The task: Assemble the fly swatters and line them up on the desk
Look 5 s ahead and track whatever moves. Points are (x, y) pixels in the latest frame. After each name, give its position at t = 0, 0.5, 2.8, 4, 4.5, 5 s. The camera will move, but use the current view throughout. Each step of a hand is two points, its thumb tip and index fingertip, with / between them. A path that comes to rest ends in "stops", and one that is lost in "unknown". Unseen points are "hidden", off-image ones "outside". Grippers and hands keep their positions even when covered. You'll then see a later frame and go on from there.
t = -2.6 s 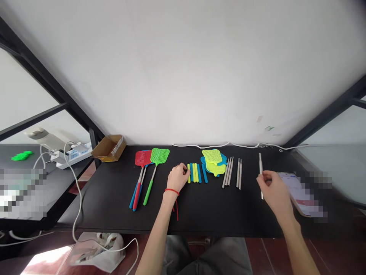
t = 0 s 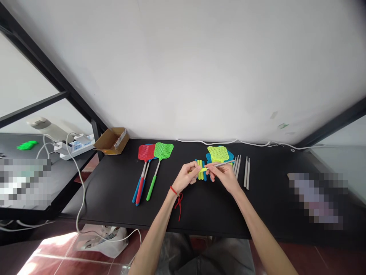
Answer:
telescopic metal rod: (218, 164) (218, 164) (239, 156) (201, 163) (197, 166) (198, 166)
yellow handle grip: (199, 172) (199, 171) (239, 178) (217, 182) stops
yellow swatter head: (218, 152) (218, 152) hidden (178, 146) stops
right hand: (210, 166)/(205, 168) (214, 164)/(213, 167) (240, 153)/(236, 159) (206, 168)/(199, 171) (203, 170)/(198, 175) (204, 170)/(203, 180)

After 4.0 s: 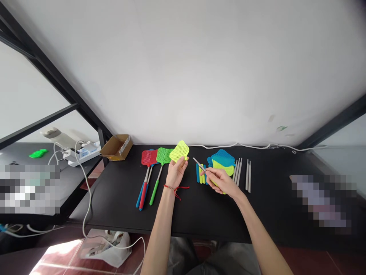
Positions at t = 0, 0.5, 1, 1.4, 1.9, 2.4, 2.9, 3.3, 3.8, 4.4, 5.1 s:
telescopic metal rod: (202, 167) (198, 170) (199, 170) (199, 171) (202, 173) (202, 173) (202, 173) (202, 173) (197, 175) (200, 181) (203, 188)
yellow handle grip: (217, 186) (215, 187) (216, 187) (216, 188) (217, 190) (216, 189) (215, 191) (215, 191) (221, 201) (231, 218) (246, 236)
yellow swatter head: (180, 151) (182, 152) (180, 151) (181, 152) (185, 152) (184, 151) (185, 152) (185, 153) (173, 149) (173, 150) (169, 150)
left hand: (185, 158)/(182, 155) (187, 159)/(185, 155) (188, 161)/(188, 161) (190, 162)/(189, 165) (193, 162)/(193, 166) (192, 162)/(194, 164) (195, 164)/(196, 166) (197, 165)/(198, 167) (184, 159)/(185, 161) (182, 159)/(182, 161) (175, 157)/(177, 162)
right hand: (207, 172)/(201, 175) (204, 173)/(199, 179) (205, 174)/(204, 183) (204, 174)/(204, 183) (204, 173)/(205, 183) (204, 173)/(202, 182) (202, 174)/(202, 182) (202, 174)/(203, 182) (206, 183)/(207, 193) (214, 196)/(216, 209) (226, 210)/(229, 226)

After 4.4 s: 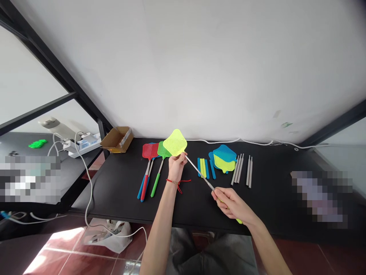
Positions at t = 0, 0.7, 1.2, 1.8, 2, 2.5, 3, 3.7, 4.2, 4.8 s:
telescopic metal rod: (201, 175) (204, 182) (206, 179) (204, 170) (204, 170) (211, 167) (207, 168) (165, 166) stops
yellow handle grip: (232, 211) (246, 228) (239, 218) (219, 193) (218, 192) (216, 189) (205, 189) (163, 182) stops
yellow swatter head: (175, 143) (170, 143) (180, 144) (190, 148) (190, 148) (206, 142) (212, 141) (167, 149) stops
left hand: (183, 152)/(183, 155) (177, 150)/(178, 155) (187, 152)/(184, 160) (198, 158)/(198, 164) (197, 157)/(198, 164) (190, 158)/(192, 165) (207, 198)/(205, 205) (163, 186)/(159, 196) (162, 184)/(159, 192) (199, 166)/(197, 167)
right hand: (216, 190)/(217, 203) (226, 203)/(229, 218) (223, 195)/(225, 209) (206, 171)/(207, 182) (204, 169)/(206, 180) (213, 168)/(207, 177) (208, 170)/(200, 175) (241, 196)/(235, 196) (241, 196)/(236, 197) (243, 196)/(238, 195)

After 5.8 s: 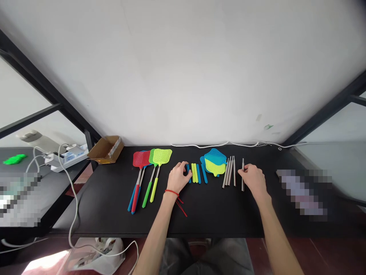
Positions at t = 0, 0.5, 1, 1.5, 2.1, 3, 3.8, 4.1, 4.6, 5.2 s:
telescopic metal rod: (242, 175) (218, 156) (214, 159) (211, 160) (208, 164) (217, 158) (216, 160) (217, 160) (228, 153) (238, 153)
blue handle grip: (189, 173) (185, 168) (183, 166) (182, 167) (188, 170) (196, 166) (195, 167) (195, 167) (209, 165) (239, 172)
left hand: (189, 171)/(189, 165) (186, 168)/(187, 169) (186, 164)/(186, 166) (186, 163)/(186, 168) (187, 164)/(188, 170) (188, 169)/(192, 168) (189, 168)/(189, 172) (189, 169)/(189, 172) (190, 167)/(192, 166) (184, 163)/(188, 163)
right hand: (242, 169)/(243, 170) (219, 152)/(219, 154) (218, 153)/(213, 157) (214, 156)/(210, 160) (205, 162)/(201, 165) (215, 157)/(211, 160) (211, 159)/(208, 163) (211, 159)/(208, 163) (225, 151)/(220, 157) (237, 150)/(232, 156)

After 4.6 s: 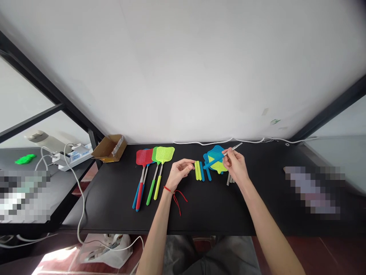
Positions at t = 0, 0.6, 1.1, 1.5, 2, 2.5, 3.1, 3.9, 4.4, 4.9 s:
telescopic metal rod: (232, 150) (243, 149) (233, 153) (231, 153) (215, 156) (207, 157) (198, 166) (197, 167) stops
blue handle grip: (213, 162) (243, 169) (237, 173) (232, 175) (227, 179) (217, 179) (218, 181) (219, 183) stops
blue swatter head: (218, 153) (218, 153) (219, 153) (218, 152) (197, 155) (180, 154) (177, 154) stops
left hand: (193, 165)/(195, 163) (186, 160)/(191, 161) (185, 159)/(188, 162) (185, 160)/(188, 162) (192, 162)/(195, 170) (180, 157)/(178, 163) (176, 158)/(173, 159) (179, 159)/(176, 161) (186, 161)/(184, 166) (187, 162)/(185, 167)
right hand: (229, 148)/(223, 154) (241, 146)/(237, 153) (229, 160)/(231, 161) (227, 160)/(230, 162) (210, 162)/(213, 165) (208, 162)/(203, 165) (203, 169)/(206, 178) stops

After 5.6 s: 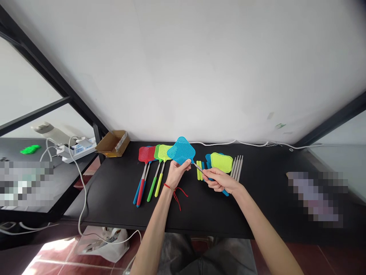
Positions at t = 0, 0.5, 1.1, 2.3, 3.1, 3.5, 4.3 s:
blue handle grip: (221, 189) (218, 187) (215, 187) (234, 188) (238, 188) (236, 187) (225, 188)
blue swatter head: (181, 150) (180, 149) (177, 149) (157, 148) (156, 147) (155, 146) (173, 148)
left hand: (190, 160)/(189, 166) (193, 162)/(195, 163) (191, 160)/(191, 162) (172, 154)/(170, 157) (165, 152)/(164, 158) (165, 152)/(164, 158) (182, 155)/(178, 165)
right hand: (203, 171)/(208, 180) (202, 170)/(203, 179) (199, 171)/(203, 179) (217, 178)/(222, 187) (220, 178)/(226, 187) (218, 178)/(225, 186) (208, 174)/(214, 183)

